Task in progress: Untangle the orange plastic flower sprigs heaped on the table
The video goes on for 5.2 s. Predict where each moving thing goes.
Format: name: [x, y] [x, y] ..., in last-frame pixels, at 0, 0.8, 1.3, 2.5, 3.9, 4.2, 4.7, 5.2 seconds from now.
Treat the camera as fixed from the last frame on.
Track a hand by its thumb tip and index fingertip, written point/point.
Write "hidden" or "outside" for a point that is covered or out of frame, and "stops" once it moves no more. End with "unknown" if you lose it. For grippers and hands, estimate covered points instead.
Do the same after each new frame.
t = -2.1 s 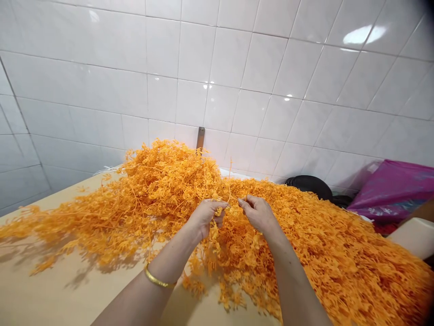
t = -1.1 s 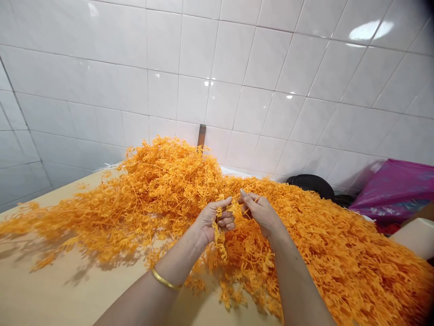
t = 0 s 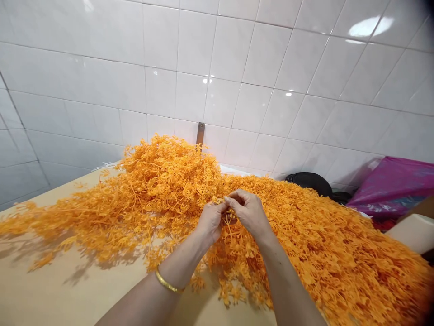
orange plastic flower sprig: [227, 226] [237, 240] [234, 250] [235, 237] [234, 219] [239, 212] [238, 213] [243, 220]
left hand: [234, 201]/[230, 205] [239, 205]/[230, 213] [242, 225]/[239, 220] [232, 199]/[238, 201] [238, 207]/[234, 203] [234, 207]/[235, 203] [238, 213]/[238, 187] [238, 207]/[231, 216]
right hand: [226, 197]/[227, 205] [263, 186]/[267, 196] [231, 208]/[230, 204] [268, 183]/[270, 182] [243, 190]/[249, 202] [251, 188]/[257, 200] [245, 195]/[250, 208] [290, 182]/[287, 191]

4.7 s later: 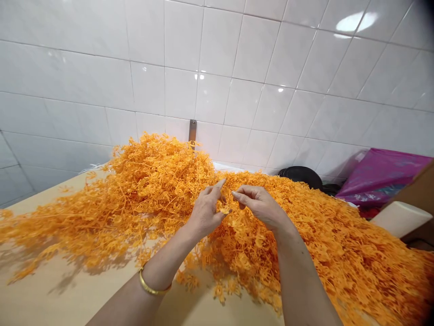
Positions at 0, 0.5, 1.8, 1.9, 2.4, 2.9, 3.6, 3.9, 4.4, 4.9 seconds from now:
orange plastic flower sprig: [231, 210] [235, 216] [206, 181] [212, 180] [228, 203] [230, 206] [223, 206] [223, 203] [222, 207] [218, 207]
left hand: [230, 209]/[230, 183] [230, 204]/[223, 213] [206, 169]/[211, 169] [212, 173]/[218, 177] [229, 204]/[229, 203] [238, 213]/[236, 204] [233, 203]/[234, 200] [226, 194]/[228, 198] [225, 195]/[224, 198] [215, 192]/[215, 190]
right hand: [236, 191]/[242, 204] [281, 177]/[279, 186] [238, 188]/[235, 201] [226, 199]/[223, 213] [228, 194]/[227, 191] [229, 191]/[229, 190] [228, 202]/[223, 191] [236, 198]/[231, 186] [227, 195]/[227, 198] [225, 192]/[223, 198]

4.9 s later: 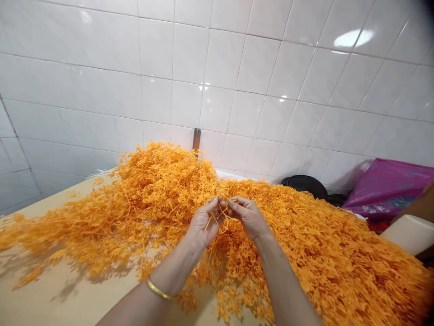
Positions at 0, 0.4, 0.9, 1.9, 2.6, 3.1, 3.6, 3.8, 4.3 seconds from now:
orange plastic flower sprig: [221, 216] [215, 217] [222, 219] [223, 219] [226, 216] [222, 217] [228, 223] [226, 220] [227, 216]
left hand: [218, 200]/[218, 198] [215, 200]/[216, 201] [225, 208]/[225, 209] [229, 210]/[232, 215] [234, 213]/[233, 219] [230, 211]/[230, 215] [235, 223]/[227, 228] [233, 218]/[228, 223] [238, 218]/[234, 235]
right hand: [229, 201]/[227, 207] [233, 195]/[235, 202] [234, 198]/[232, 202] [250, 199]/[248, 193] [236, 194]/[239, 204] [247, 198]/[246, 196] [232, 215]/[232, 218] [229, 206]/[234, 212] [254, 194]/[255, 191]

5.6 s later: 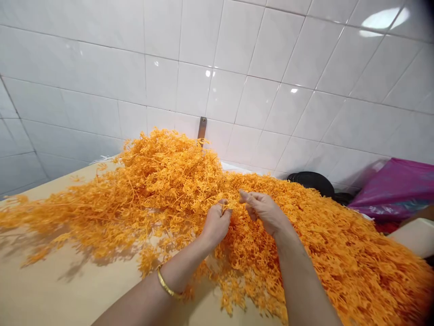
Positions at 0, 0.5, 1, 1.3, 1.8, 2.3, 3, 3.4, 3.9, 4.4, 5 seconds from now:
orange plastic flower sprig: [229, 208] [233, 206] [229, 213] [228, 212] [233, 207] [226, 203] [221, 204] [222, 203] [219, 204] [227, 203] [234, 203]
left hand: [233, 209]/[231, 216] [241, 204]/[241, 206] [239, 209]/[237, 226] [240, 211]/[238, 217] [239, 206]/[239, 215] [229, 195]/[230, 199] [225, 198]/[225, 199] [222, 196]/[225, 194] [229, 196]/[225, 200] [234, 204]/[232, 200] [234, 197]/[235, 201]
right hand: [240, 195]/[245, 204] [248, 190]/[253, 201] [276, 187]/[274, 195] [261, 190]/[266, 196] [241, 196]/[243, 203] [232, 194]/[229, 203] [227, 208]/[226, 216] [230, 207]/[233, 221] [222, 218]/[224, 227] [236, 195]/[232, 199] [246, 188]/[246, 194]

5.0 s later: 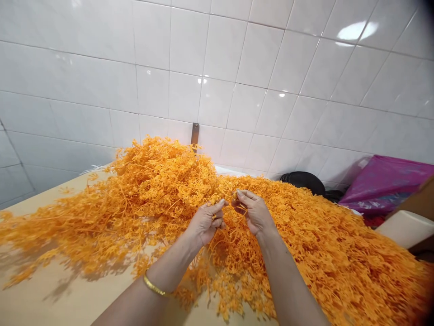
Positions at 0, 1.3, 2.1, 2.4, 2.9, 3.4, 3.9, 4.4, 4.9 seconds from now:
orange plastic flower sprig: [227, 206] [217, 204] [231, 210] [228, 215] [230, 209] [221, 209] stops
left hand: [226, 200]/[228, 204] [231, 202]/[227, 208] [235, 211]/[233, 214] [235, 217]/[235, 223] [236, 216]/[230, 219] [225, 204]/[228, 208] [225, 206]/[223, 213] [229, 206]/[225, 208] [234, 208]/[222, 217]
right hand: [237, 191]/[238, 197] [275, 190]/[277, 194] [252, 187]/[253, 195] [257, 190]/[258, 188] [235, 194]/[238, 203] [248, 196]/[247, 195] [227, 211]/[230, 217] [230, 197]/[236, 209] [250, 192]/[250, 203]

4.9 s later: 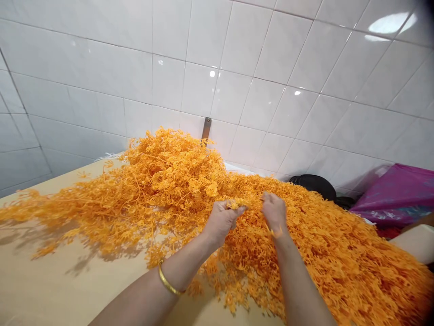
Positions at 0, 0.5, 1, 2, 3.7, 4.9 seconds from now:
orange plastic flower sprig: [235, 206] [233, 215] [243, 213] [241, 222] [252, 224] [235, 207]
left hand: [247, 207]/[234, 215] [248, 218]/[235, 221] [245, 214]/[240, 223] [244, 210]/[236, 225] [253, 220]/[251, 228] [229, 202]/[227, 198]
right hand: [262, 192]/[260, 203] [242, 209]/[238, 200] [250, 193]/[252, 202] [242, 200]/[242, 206] [249, 196]/[249, 196] [255, 206]/[250, 191]

